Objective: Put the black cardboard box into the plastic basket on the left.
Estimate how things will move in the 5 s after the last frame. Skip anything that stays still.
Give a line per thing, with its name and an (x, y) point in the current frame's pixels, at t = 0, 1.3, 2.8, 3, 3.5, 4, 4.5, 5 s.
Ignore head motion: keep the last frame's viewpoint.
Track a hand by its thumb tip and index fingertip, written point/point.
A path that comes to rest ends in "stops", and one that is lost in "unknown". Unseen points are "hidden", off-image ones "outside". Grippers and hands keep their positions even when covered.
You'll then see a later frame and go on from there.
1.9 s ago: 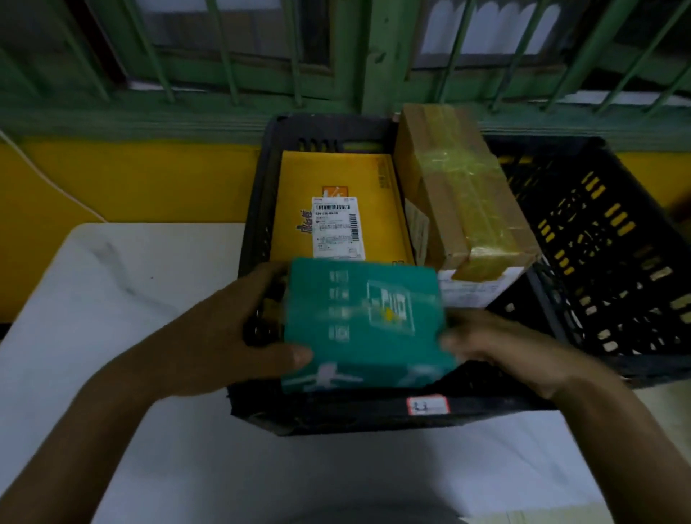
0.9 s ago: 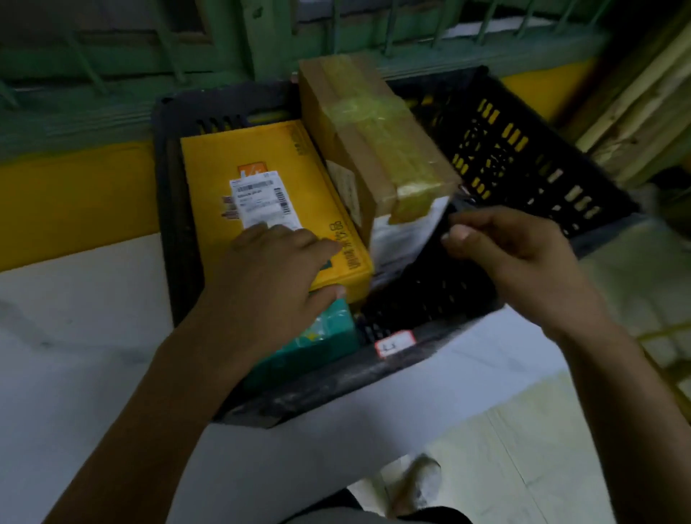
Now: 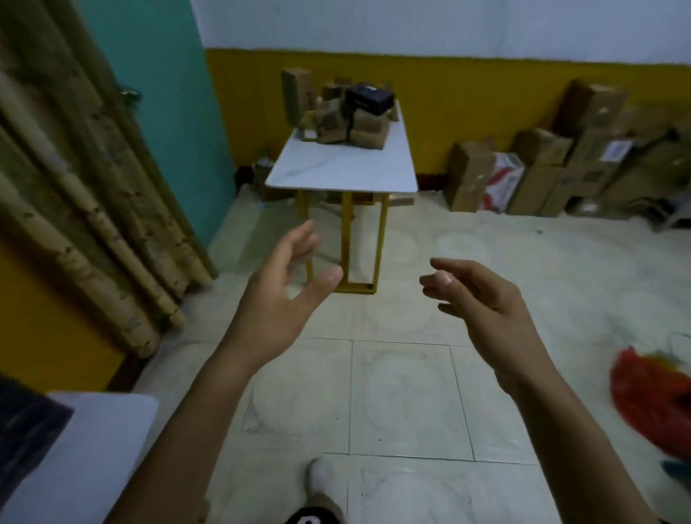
black cardboard box: (369, 98) (369, 98) (369, 98) (369, 98) (370, 98) (378, 85) (376, 68) (380, 70)
left hand: (343, 260)/(317, 216) (434, 119)/(433, 126) (397, 61)/(388, 63) (392, 63)/(384, 66) (376, 90)/(366, 100) (385, 78)/(376, 83) (387, 63)/(373, 73) (392, 70)/(381, 78)
right hand: (442, 271)/(426, 256) (499, 112)/(485, 124) (387, 79)/(386, 76) (388, 79)/(385, 79) (387, 86)/(383, 84) (393, 76)/(383, 78) (389, 58)/(385, 50) (394, 55)/(382, 53)

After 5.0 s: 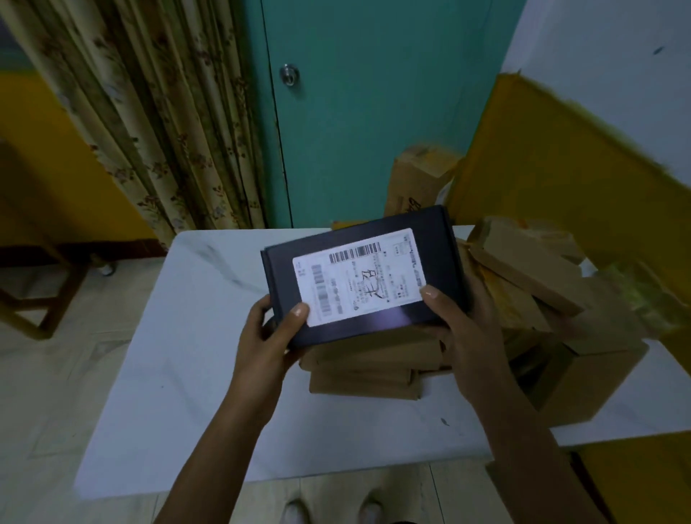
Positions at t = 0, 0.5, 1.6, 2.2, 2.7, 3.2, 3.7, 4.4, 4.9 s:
black cardboard box: (364, 277) (334, 258) (340, 250) (291, 273) outside outside outside outside outside
left hand: (305, 306)/(291, 287) (310, 327)/(277, 262) (338, 330)/(299, 272) (300, 347)/(250, 300) outside outside outside outside outside
right hand: (421, 291)/(439, 255) (284, 369)/(305, 319) (370, 327)/(368, 299) (337, 338)/(331, 312) outside/(22, 450) outside outside outside outside

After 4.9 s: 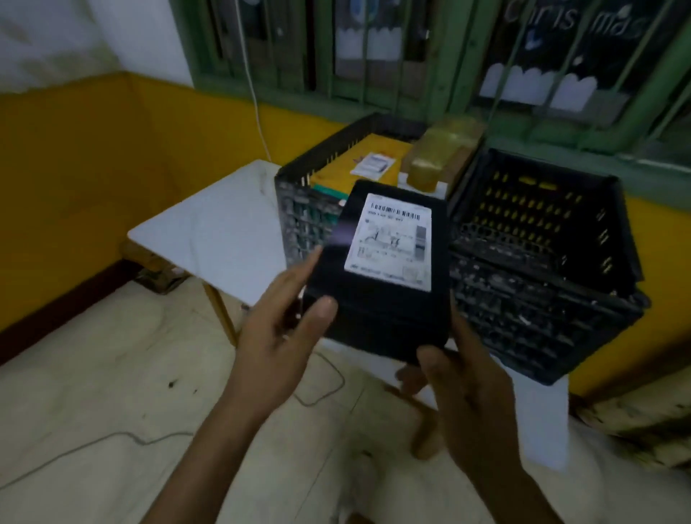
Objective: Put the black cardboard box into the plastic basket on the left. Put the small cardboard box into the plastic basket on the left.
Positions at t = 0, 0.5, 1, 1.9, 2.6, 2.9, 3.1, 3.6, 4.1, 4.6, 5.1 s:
black cardboard box: (383, 268) (401, 95) (380, 186) (384, 185) hidden hidden hidden hidden hidden hidden hidden
left hand: (331, 289)/(326, 243) (383, 63)/(376, 104) (375, 184)/(362, 198) (395, 155)/(402, 168) outside unknown
right hand: (417, 351)/(439, 290) (452, 102)/(462, 143) (406, 188)/(408, 208) (426, 180)/(427, 185) unknown

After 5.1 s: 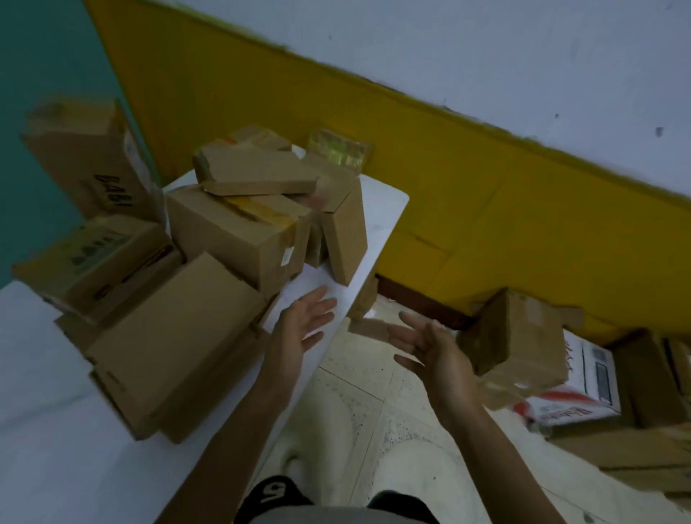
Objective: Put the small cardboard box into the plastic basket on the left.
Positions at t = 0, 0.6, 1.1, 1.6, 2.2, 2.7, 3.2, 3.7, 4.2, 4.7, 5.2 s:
small flat brown cardboard box with shipping label: (345, 229) (345, 229) (365, 212) (354, 178) (329, 187) (293, 172) (301, 198) (295, 405) hidden hidden hidden
left hand: (308, 301)/(329, 289) (332, 242)/(323, 242) (344, 216)/(337, 203) (367, 210)/(360, 176) (352, 209)/(313, 219) (351, 213)/(320, 218) (394, 222)/(361, 229) (421, 411)/(388, 447) unknown
right hand: (433, 321)/(398, 317) (375, 218)/(374, 209) (377, 188)/(370, 186) (382, 136)/(357, 146) (373, 193)/(347, 177) (367, 192)/(341, 166) (370, 209)/(337, 194) (393, 330)/(326, 347) outside unknown

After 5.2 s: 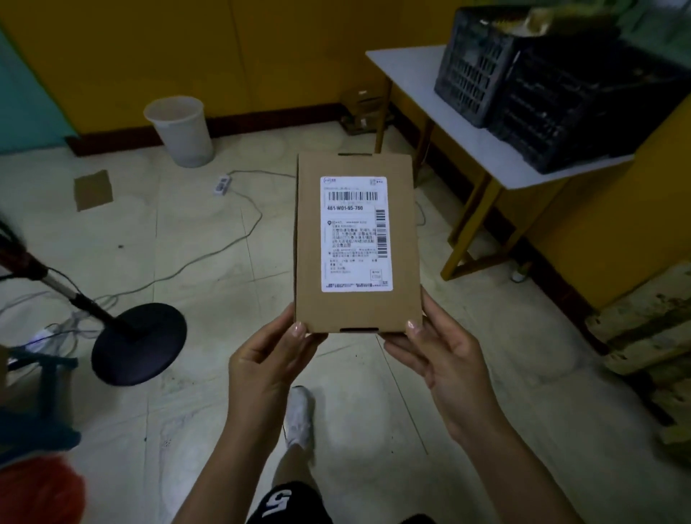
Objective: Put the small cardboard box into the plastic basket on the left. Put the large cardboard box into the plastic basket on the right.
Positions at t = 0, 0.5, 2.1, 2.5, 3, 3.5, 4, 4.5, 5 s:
small flat brown cardboard box with shipping label: (357, 242) (381, 100) hidden hidden hidden hidden (510, 36) (509, 29) outside
left hand: (314, 335)/(308, 300) (334, 135)/(339, 130) unknown
right hand: (405, 322)/(415, 279) (394, 152)/(407, 131) unknown

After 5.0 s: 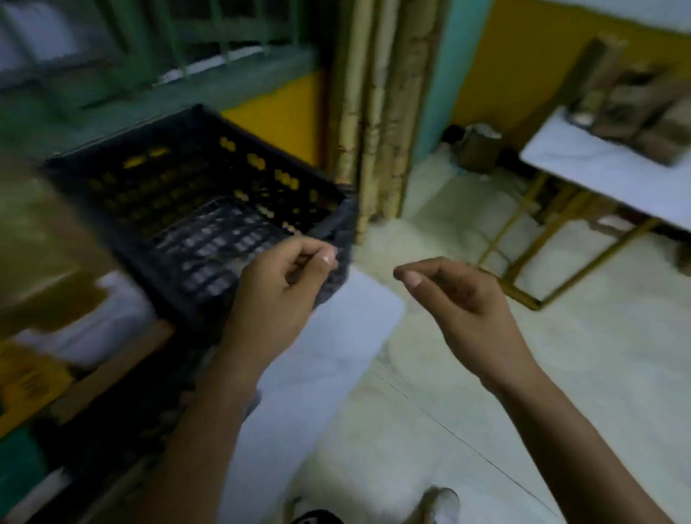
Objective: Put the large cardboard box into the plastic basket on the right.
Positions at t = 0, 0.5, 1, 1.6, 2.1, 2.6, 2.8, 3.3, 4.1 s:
large brown cardboard box with yellow tape: hidden (670, 96) (670, 96) (670, 96) (670, 96) (670, 96) (670, 96) (670, 96) outside
left hand: (333, 249)/(340, 253) outside outside outside outside outside outside outside outside
right hand: (403, 276)/(391, 281) outside outside outside outside outside outside outside outside

